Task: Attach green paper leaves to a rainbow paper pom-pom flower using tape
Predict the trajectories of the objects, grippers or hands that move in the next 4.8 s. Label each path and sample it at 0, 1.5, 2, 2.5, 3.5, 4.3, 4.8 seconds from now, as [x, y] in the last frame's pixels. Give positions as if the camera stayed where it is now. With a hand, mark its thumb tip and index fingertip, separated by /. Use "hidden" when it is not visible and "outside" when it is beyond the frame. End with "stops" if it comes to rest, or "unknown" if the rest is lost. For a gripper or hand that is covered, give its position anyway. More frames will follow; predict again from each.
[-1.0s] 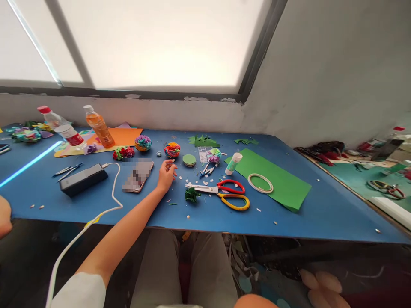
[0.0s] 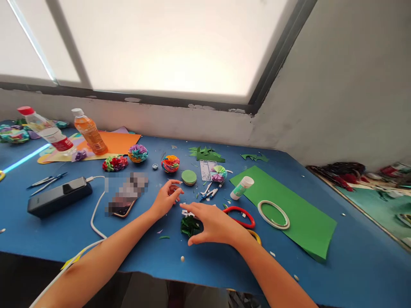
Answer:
dark green paper leaf cluster: [189, 225] [189, 225] [189, 225] [189, 225] [189, 225] [185, 225] [170, 181]
left hand: [182, 188]/[181, 184] [190, 203]/[195, 202] [187, 199]/[188, 187] [185, 197]/[187, 197] [181, 198]/[183, 199] [187, 238]/[194, 224] [179, 188]/[173, 173]
right hand: [191, 242]/[181, 205] [194, 201]/[194, 204] [194, 201]/[195, 203] [202, 196]/[202, 198] [214, 205]/[221, 210] [259, 199]/[249, 196] [268, 217]/[265, 221]

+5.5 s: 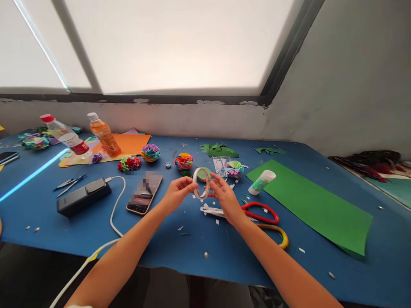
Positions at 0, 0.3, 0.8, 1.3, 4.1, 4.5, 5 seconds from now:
white tape roll: [202, 183] [201, 203] [206, 187] [205, 195] [177, 209] [190, 210] [188, 204]
left hand: [198, 181]/[196, 187] [200, 190]/[201, 195] [208, 207]/[210, 199] [206, 200]/[210, 210] [194, 181]/[199, 192] [193, 177]/[199, 193] [194, 176]/[200, 192]
right hand: [210, 180]/[207, 174] [207, 189]/[203, 188] [209, 188]/[213, 196] [208, 185]/[204, 183] unknown

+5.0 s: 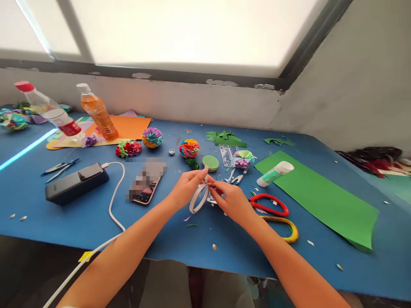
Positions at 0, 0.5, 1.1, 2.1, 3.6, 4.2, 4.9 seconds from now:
white tape roll: [199, 197] [203, 200] [202, 198] [205, 220] [202, 223] [200, 223] [198, 222]
red and yellow handled scissors: [252, 211] [252, 211] [252, 211] [250, 209] [248, 217] [249, 218] [254, 220]
left hand: [209, 166]/[213, 183] [213, 178]/[212, 185] [212, 179]/[213, 186] [222, 193]/[215, 209] [208, 182]/[225, 198] [204, 176]/[225, 197] [208, 175]/[224, 197]
right hand: [211, 187]/[205, 188] [210, 187]/[205, 192] [210, 187]/[203, 190] [267, 219]/[262, 204] [248, 228]/[253, 211] [248, 225]/[259, 214] [250, 227]/[259, 220]

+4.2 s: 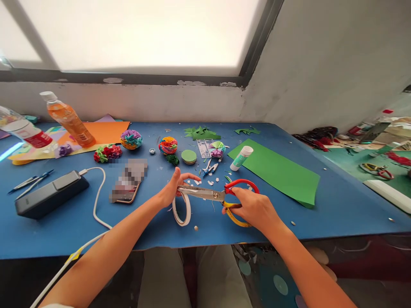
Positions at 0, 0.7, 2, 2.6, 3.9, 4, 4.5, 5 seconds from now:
white tape roll: [182, 208] [180, 208] [185, 186] stops
red and yellow handled scissors: [223, 196] [226, 197] [213, 171] [207, 179] [248, 190] stops
short strip of white tape: hidden hidden [181, 166] [168, 161] [192, 173] [191, 174] [192, 171] [201, 165]
left hand: [177, 164]/[200, 182] [181, 164]/[200, 182] [188, 170]/[183, 168] [167, 152]/[166, 159] [185, 174]/[189, 172] [185, 173]/[188, 171] [169, 161]/[168, 159] [177, 163]/[178, 160]
right hand: [221, 202]/[231, 192] [222, 203]/[231, 197] [217, 174]/[223, 168] [216, 182]/[218, 177] [197, 172]/[195, 173] [196, 175]/[194, 173] [199, 174]/[198, 173] [204, 167]/[204, 161]

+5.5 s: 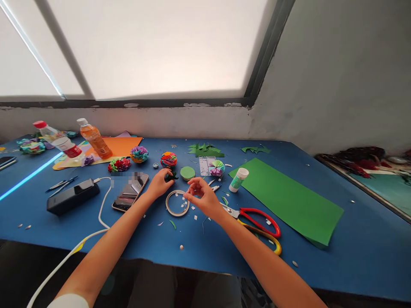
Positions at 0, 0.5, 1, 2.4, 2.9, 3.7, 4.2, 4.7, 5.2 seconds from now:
dark green paper leaf cluster: [171, 177] [183, 192] [184, 197] [185, 197] [184, 198] [182, 192] stops
short strip of white tape: [182, 192] [183, 192] [185, 198] [184, 201] hidden hidden hidden hidden hidden
left hand: [173, 180]/[173, 176] [187, 199]/[183, 191] [185, 201]/[187, 194] [182, 200]/[188, 191] [183, 200]/[188, 192] [181, 197]/[184, 186] [180, 196]/[180, 191] [180, 198]/[181, 196] [179, 195]/[181, 195]
right hand: [183, 194]/[188, 185] [191, 189]/[190, 183] [186, 197]/[190, 185] [186, 201]/[187, 192] [186, 200]/[186, 189] [187, 196]/[185, 186] [187, 197]/[183, 187] [186, 199]/[180, 189] [186, 198]/[178, 194]

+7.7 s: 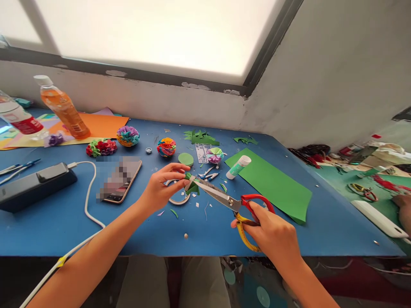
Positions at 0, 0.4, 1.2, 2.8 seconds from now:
dark green paper leaf cluster: [192, 185] [193, 187] [192, 190] [181, 183]

